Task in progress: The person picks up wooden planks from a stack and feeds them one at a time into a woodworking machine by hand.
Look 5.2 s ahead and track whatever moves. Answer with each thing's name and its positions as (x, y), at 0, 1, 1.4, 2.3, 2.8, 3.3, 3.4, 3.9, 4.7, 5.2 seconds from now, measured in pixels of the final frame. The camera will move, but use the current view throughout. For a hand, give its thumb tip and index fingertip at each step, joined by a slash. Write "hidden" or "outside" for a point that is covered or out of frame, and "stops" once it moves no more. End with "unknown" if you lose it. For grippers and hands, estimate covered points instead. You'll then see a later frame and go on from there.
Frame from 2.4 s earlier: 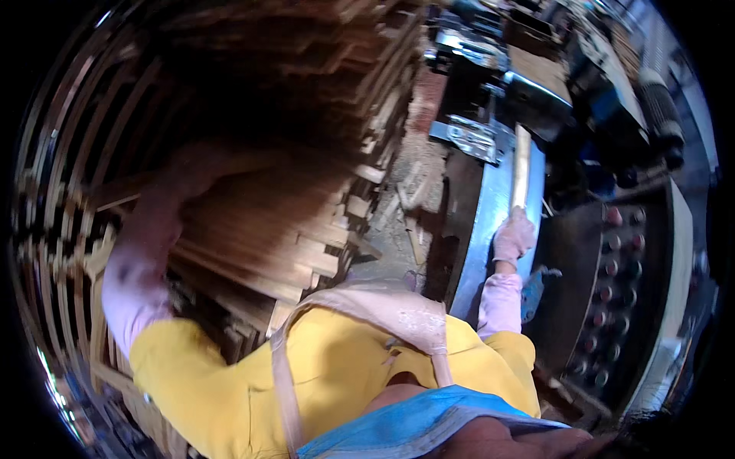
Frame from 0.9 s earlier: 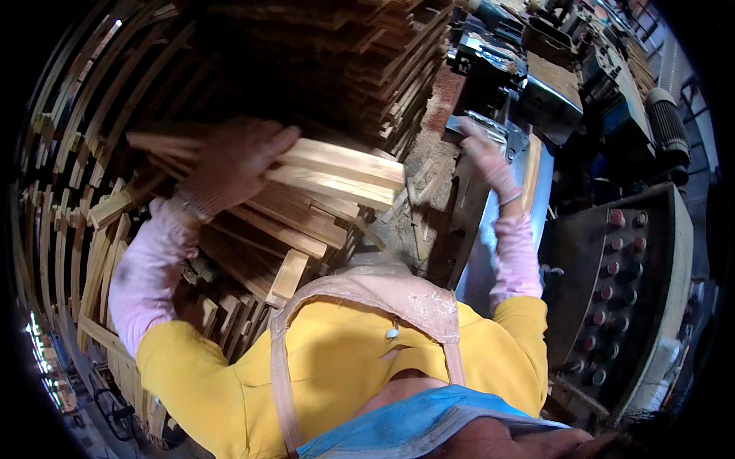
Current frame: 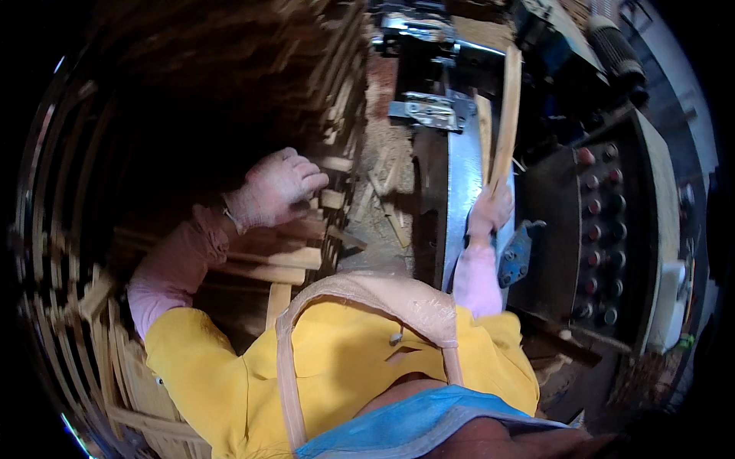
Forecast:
pair of wooden planks: (503, 126) (489, 144) (496, 127) hidden hidden hidden hidden hidden hidden hidden
pair of wooden planks: hidden (241, 225) (406, 125) (492, 128) (486, 152) (495, 120) (495, 120) hidden hidden hidden
pair of wooden planks: hidden hidden hidden hidden (240, 220) (338, 111) (441, 135) (482, 191) (483, 138) (486, 160)
left hand: (307, 209)/(322, 184) (257, 216)/(266, 195) (419, 193)/(448, 187) (249, 247)/(265, 211) (238, 226)/(249, 201) (400, 182)/(414, 166) (438, 173)/(460, 170) (340, 207)/(357, 187) (300, 201)/(311, 175) (221, 230)/(233, 205)
right hand: (487, 186)/(501, 178) (478, 184)/(488, 174) (421, 247)/(443, 209) (478, 187)/(496, 174) (479, 210)/(487, 205) (409, 225)/(419, 177) (435, 242)/(461, 215) (479, 250)/(494, 244) (475, 191)/(491, 181) (482, 212)/(488, 209)

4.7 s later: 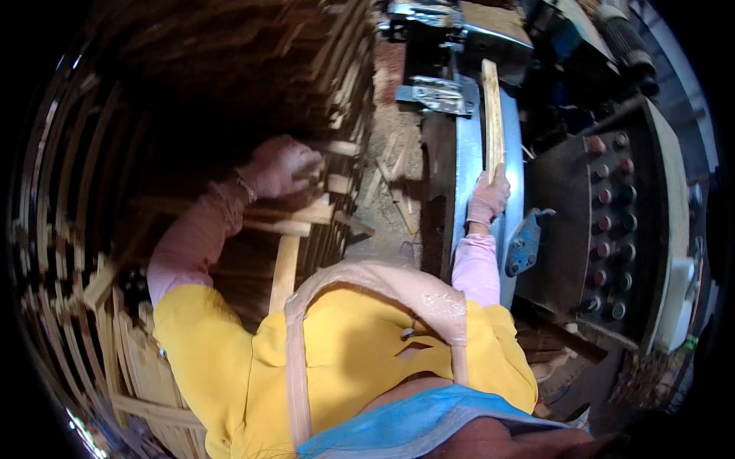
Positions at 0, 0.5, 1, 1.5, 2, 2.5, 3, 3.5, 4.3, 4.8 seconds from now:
pair of wooden planks: (493, 124) (496, 146) (494, 109) hidden hidden hidden hidden hidden hidden hidden
pair of wooden planks: hidden (224, 209) (319, 146) (486, 209) (511, 103) (496, 166) (495, 118) (495, 118) hidden hidden
pair of wooden planks: hidden hidden hidden hidden hidden (225, 202) (328, 159) (491, 194) (498, 194) (499, 114)
pair of wooden planks: hidden hidden hidden hidden hidden hidden hidden hidden (244, 188) (330, 110)
left hand: (305, 185)/(316, 159) (226, 215)/(238, 190) (322, 155)/(341, 137) (427, 217)/(454, 202) (334, 198)/(349, 173) (232, 208)/(242, 181) (348, 169)/(365, 156) (432, 213)/(449, 204) (224, 202)/(234, 175) (319, 132)/(326, 104)
right hand: (485, 178)/(501, 169) (491, 200)/(497, 197) (452, 136)/(454, 120) (460, 283)/(485, 266) (498, 163)/(519, 148) (489, 229)/(498, 220) (455, 167)/(458, 141) (474, 257)/(497, 241) (480, 252)/(496, 239) (489, 147)/(494, 145)

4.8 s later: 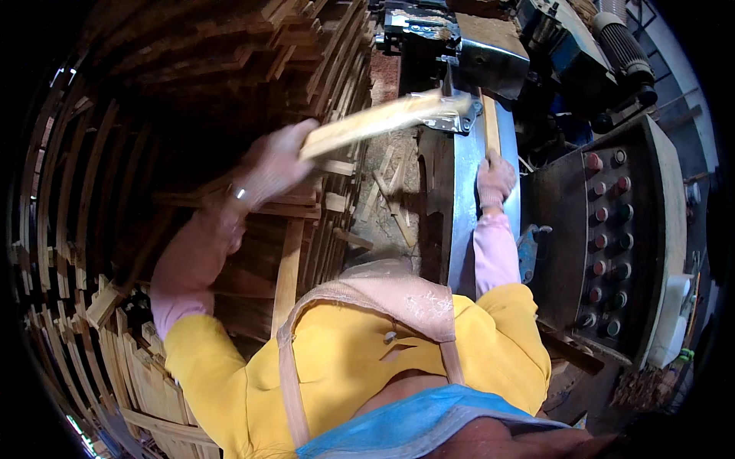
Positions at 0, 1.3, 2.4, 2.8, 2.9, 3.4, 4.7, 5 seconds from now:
pair of wooden planks: (322, 140) (489, 164) (491, 113) hidden hidden hidden hidden hidden
pair of wooden planks: hidden (238, 206) (465, 116) (498, 166) (505, 127) (487, 180) (487, 99) hidden
pair of wooden planks: hidden hidden hidden hidden hidden (238, 198) (486, 215) (508, 123)
left hand: (311, 159)/(317, 129) (283, 219)/(298, 185) (480, 143)/(468, 137) (428, 197)/(425, 187) (419, 190)/(414, 178) (249, 200)/(258, 177) (451, 199)/(445, 191) (415, 177)/(409, 157)
right hand: (482, 160)/(487, 158) (477, 240)/(493, 234) (437, 220)/(467, 198) (480, 240)/(498, 227) (488, 197)/(504, 185) (479, 257)/(497, 242) (469, 279)/(488, 265) (493, 185)/(512, 174)

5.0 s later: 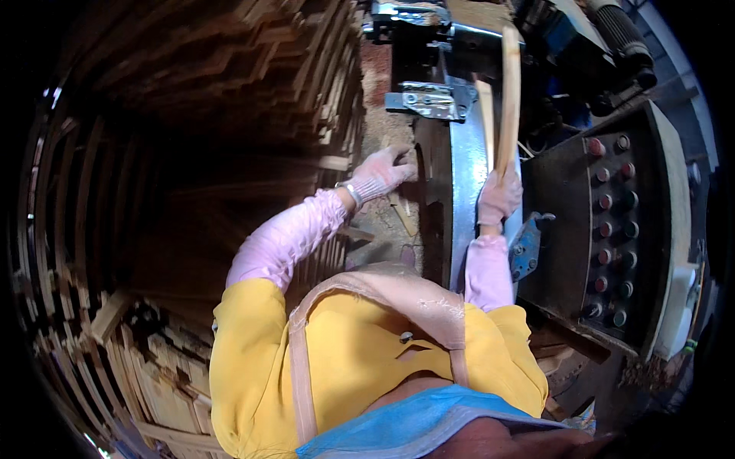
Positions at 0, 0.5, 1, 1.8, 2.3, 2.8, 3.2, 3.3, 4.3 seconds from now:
pair of wooden planks: (506, 109) (493, 208) (484, 117) hidden hidden hidden hidden hidden hidden
pair of wooden planks: hidden (241, 177) (323, 106) (502, 143) (482, 163) (487, 131) (489, 107) (489, 107) hidden
wooden plank: hidden hidden hidden hidden hidden (253, 172) (287, 105) (321, 75) (386, 114)
wooden plank: hidden hidden hidden hidden hidden (273, 146) (314, 50) (361, 85) (493, 107)
left hand: (412, 169)/(405, 149) (259, 188)/(266, 172) (322, 132)/(319, 92) (386, 181)/(378, 164) (278, 176)/(282, 156) (256, 173)/(264, 144) (295, 133)/(291, 74) (335, 93)/(333, 50) (392, 77)/(384, 67)
right hand: (493, 173)/(512, 161) (478, 276)/(494, 262) (479, 159)/(488, 145) (488, 212)/(504, 205) (479, 243)/(501, 231) (487, 184)/(495, 175) (390, 128)/(398, 109) (359, 132)/(362, 107) (481, 130)/(484, 124)

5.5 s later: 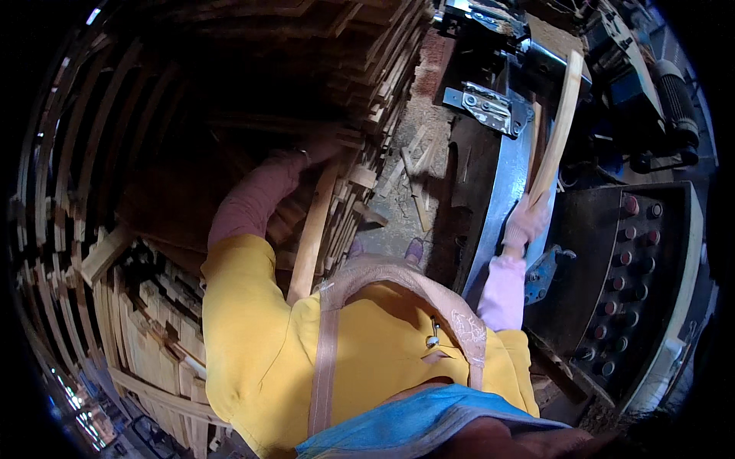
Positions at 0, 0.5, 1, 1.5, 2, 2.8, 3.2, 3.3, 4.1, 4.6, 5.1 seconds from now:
wooden plank: (557, 132) (530, 199) (539, 150) (539, 150) hidden hidden hidden hidden hidden hidden hidden
pair of wooden planks: (287, 129) (306, 131) (420, 91) (514, 228) (573, 130) (536, 165) (531, 143) (531, 143) hidden hidden hidden
long wooden slat: (314, 227) (314, 227) (314, 227) (314, 227) (345, 197) (387, 162) (456, 155) (481, 169) (541, 127) hidden hidden
pair of wooden planks: hidden hidden hidden hidden hidden hidden hidden hidden (334, 168) (522, 169) (575, 154)
left hand: (344, 143)/(350, 126) (310, 137)/(319, 122) (444, 82)/(437, 42) (430, 232)/(443, 203) (357, 193)/(360, 149) (412, 133)/(411, 92) (455, 144)/(453, 101) (388, 178)/(407, 138) (341, 193)/(357, 158) (530, 127)/(529, 114) (391, 197)/(394, 178)
right hand: (525, 202)/(547, 199) (501, 266)/(525, 262) (487, 179)/(501, 163) (478, 298)/(506, 291) (541, 176)/(561, 176) (514, 220)/(529, 212) (452, 196)/(449, 184) (474, 208)/(473, 200) (504, 139)/(506, 134) (468, 270)/(504, 257) (531, 212)/(553, 208)

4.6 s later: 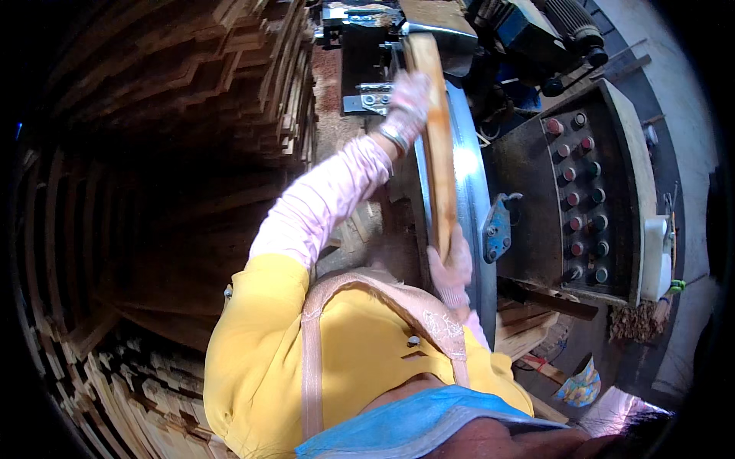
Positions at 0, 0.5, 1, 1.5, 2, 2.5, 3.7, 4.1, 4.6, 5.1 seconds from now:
pair of wooden planks: (436, 143) (486, 110) (453, 174) (445, 123) (443, 108) hidden hidden hidden hidden hidden
pair of wooden planks: hidden hidden (200, 308) (196, 295) (353, 180) (476, 155) (450, 109) (452, 110) hidden hidden
pair of wooden planks: hidden hidden hidden hidden hidden hidden (181, 277) (314, 197) (460, 209) (495, 108)
wooden plank: hidden hidden hidden hidden hidden hidden (178, 294) (296, 207) (331, 215) (316, 202)
left hand: (434, 103)/(430, 91) (328, 217)/(325, 198) (196, 314)/(202, 285) (196, 271)/(197, 261) (379, 199)/(394, 189) (238, 290)/(243, 266) (172, 275)/(171, 261) (315, 212)/(320, 193) (339, 227)/(357, 203) (316, 219)/(305, 194)
right hand: (427, 254)/(455, 229) (465, 178)/(484, 167) (452, 232)/(469, 216) (453, 165)/(461, 153) (413, 265)/(421, 228) (463, 211)/(479, 197) (446, 140)/(453, 135) (380, 254)/(353, 210) (448, 287)/(470, 263) (465, 173)/(488, 164)

